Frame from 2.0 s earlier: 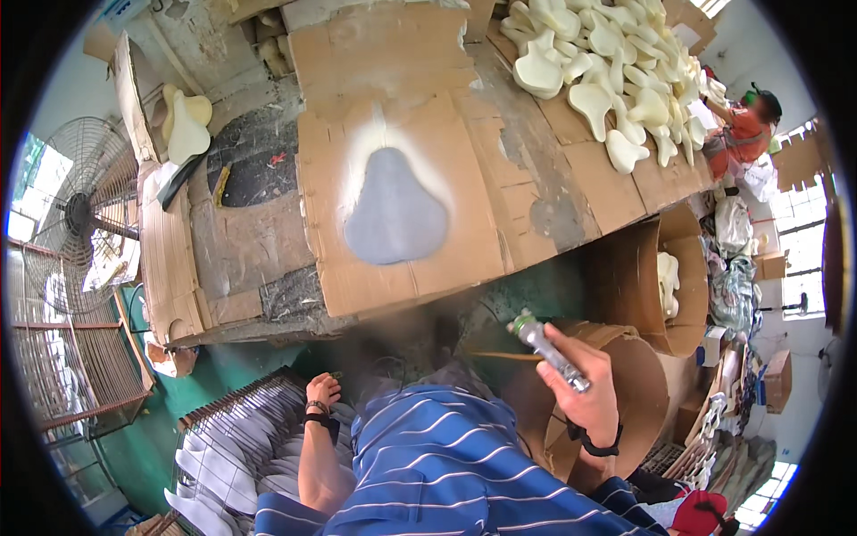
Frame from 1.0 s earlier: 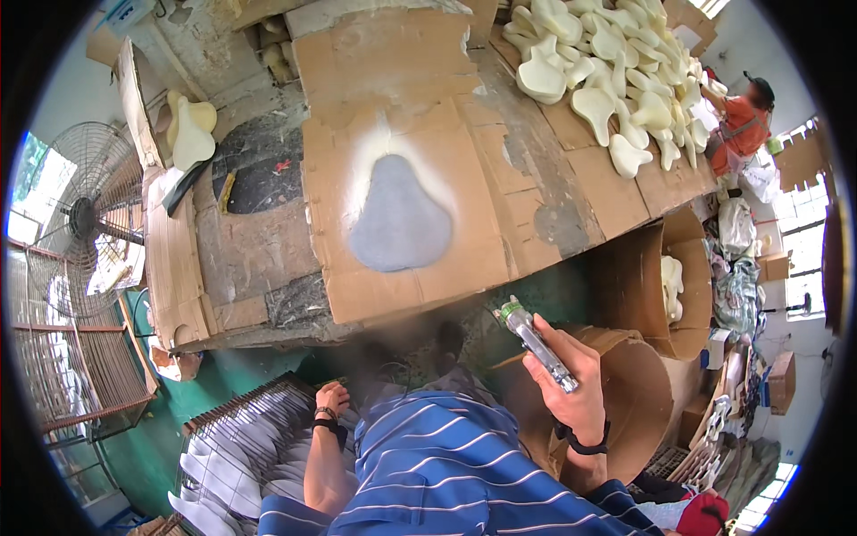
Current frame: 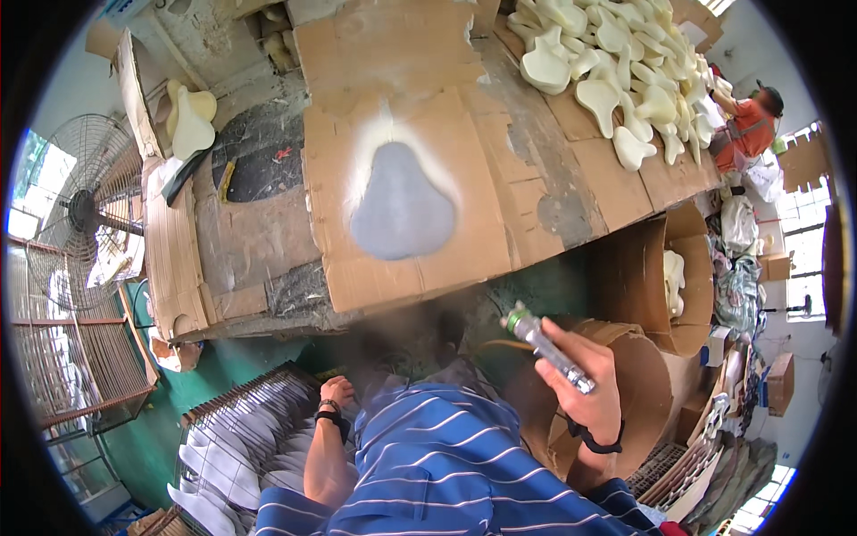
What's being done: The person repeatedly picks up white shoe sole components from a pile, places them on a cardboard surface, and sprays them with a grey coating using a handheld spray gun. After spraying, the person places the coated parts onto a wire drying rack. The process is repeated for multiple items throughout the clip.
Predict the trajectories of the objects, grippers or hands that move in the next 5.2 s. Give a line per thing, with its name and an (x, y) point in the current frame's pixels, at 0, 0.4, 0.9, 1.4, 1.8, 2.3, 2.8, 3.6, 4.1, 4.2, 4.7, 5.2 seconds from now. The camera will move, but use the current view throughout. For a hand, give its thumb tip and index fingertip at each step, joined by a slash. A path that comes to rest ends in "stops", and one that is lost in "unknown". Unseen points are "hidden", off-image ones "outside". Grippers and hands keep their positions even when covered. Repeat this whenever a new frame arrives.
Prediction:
metal spray gun: (548, 348) (570, 346) (574, 365) (584, 350) (577, 328) (567, 312) (482, 324) (370, 425) (351, 446) (351, 438) (381, 426) (423, 373)
grey saddle-shaped piece: (400, 206) (400, 206) (400, 206) (400, 206) (407, 205) (386, 138) (269, 452) outside outside stops
left hand: (344, 381)/(343, 377) (343, 371)/(343, 367) (351, 273)/(346, 270) (355, 243)/(348, 230) (366, 241)/(360, 221) (339, 154)/(339, 143) (277, 484)/(240, 461) outside outside outside outside (323, 432)/(300, 423)
right hand: (541, 365)/(546, 323) (564, 361)/(573, 319) (562, 386)/(570, 348) (576, 364)/(585, 330) (572, 342)/(576, 309) (564, 326)/(560, 294) (492, 327)/(462, 316) (380, 427)/(359, 425) (360, 443)/(333, 449) (362, 436)/(337, 441) (382, 430)/(365, 423) (428, 377)/(412, 373)

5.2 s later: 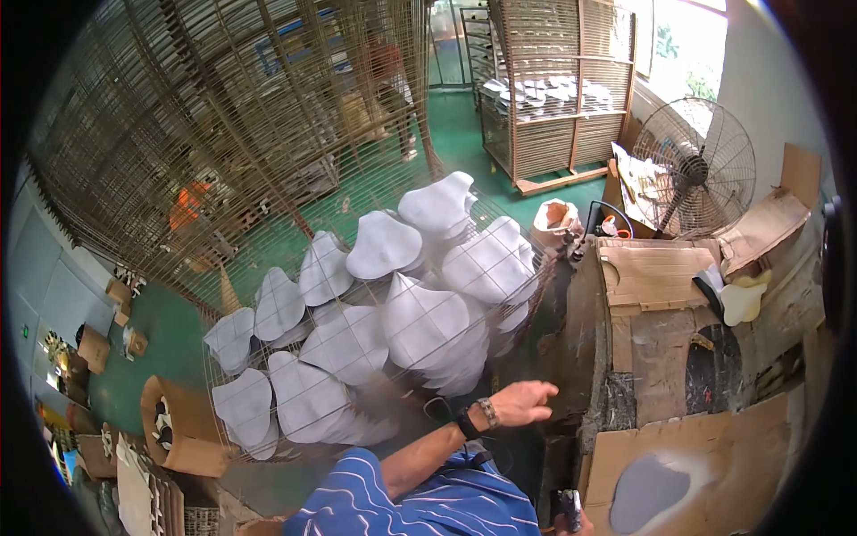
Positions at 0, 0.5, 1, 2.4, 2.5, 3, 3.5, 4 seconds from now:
metal spray gun: (569, 509) outside outside outside outside outside outside outside
left hand: (544, 412)/(552, 391) (539, 443)/(544, 426) (512, 411)/(511, 410) (522, 409)/(522, 407) (522, 409)/(522, 407) (514, 408)/(513, 407) (531, 413)/(530, 410) (519, 412)/(519, 414)
right hand: (568, 513)/(568, 500) outside/(580, 531) outside outside outside outside outside outside

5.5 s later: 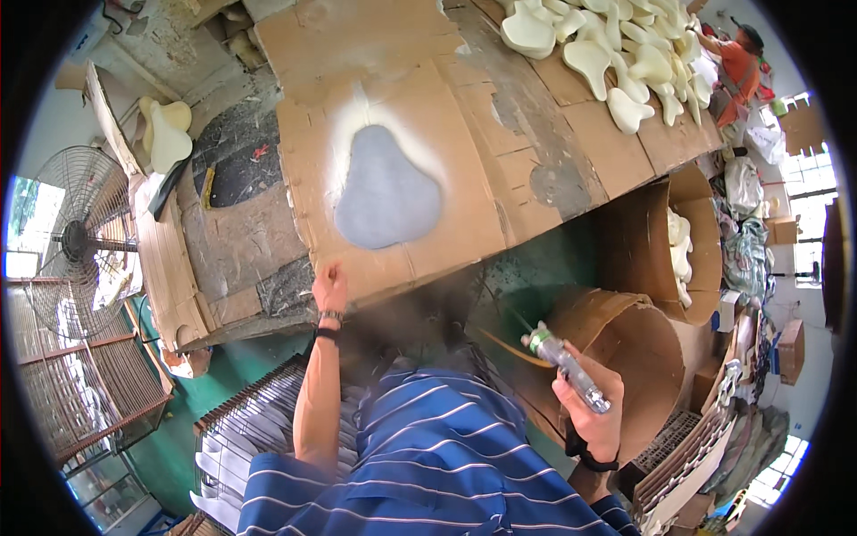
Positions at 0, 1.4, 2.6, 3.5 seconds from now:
metal spray gun: (566, 367) (540, 346) (383, 340) (369, 361)
grey saddle-shaped piece: (386, 193) (353, 173) outside outside
left hand: (340, 270)/(337, 266) (296, 196)/(300, 163) outside outside
right hand: (557, 384)/(563, 351) (534, 360)/(537, 326) (403, 349)/(380, 339) (378, 372)/(363, 357)

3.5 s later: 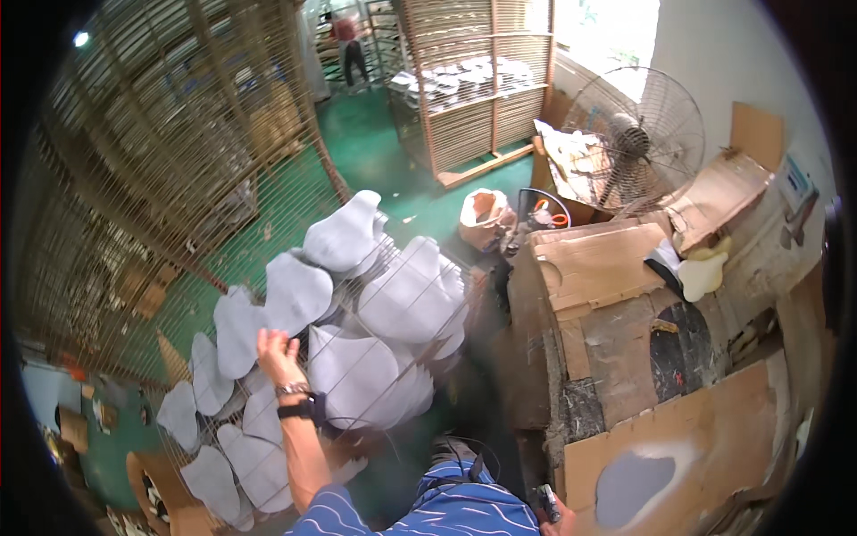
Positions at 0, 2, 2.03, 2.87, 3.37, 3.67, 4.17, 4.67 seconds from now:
metal spray gun: (548, 504) outside outside outside outside outside outside outside
left hand: (274, 334)/(264, 328) (500, 437)/(502, 436) (510, 438)/(512, 436) (554, 461)/(558, 464) (561, 458)/(563, 460) (557, 453)/(557, 452) (550, 438)/(557, 437) (553, 441)/(560, 441)
right hand: (541, 512)/(547, 496) outside outside outside outside outside outside outside

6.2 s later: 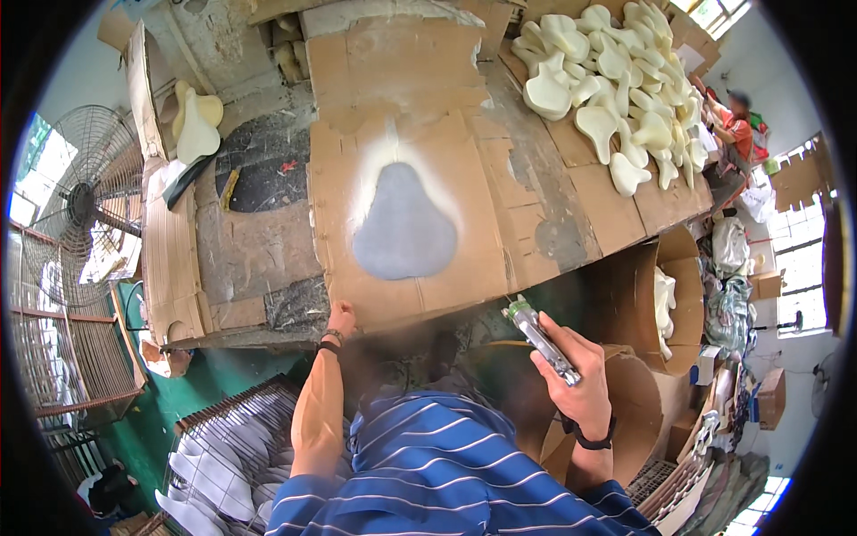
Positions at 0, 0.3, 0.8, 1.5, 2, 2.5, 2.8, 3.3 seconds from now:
metal spray gun: (542, 340) (562, 364) (540, 364) (544, 360) (564, 363) (555, 368) (568, 355) (493, 279)
right hand: (537, 353)/(542, 314) (556, 380)/(560, 340) (542, 386)/(540, 335) (541, 378)/(543, 334) (560, 375)/(566, 337) (546, 386)/(552, 350) (563, 367)/(568, 333) (498, 290)/(498, 279)

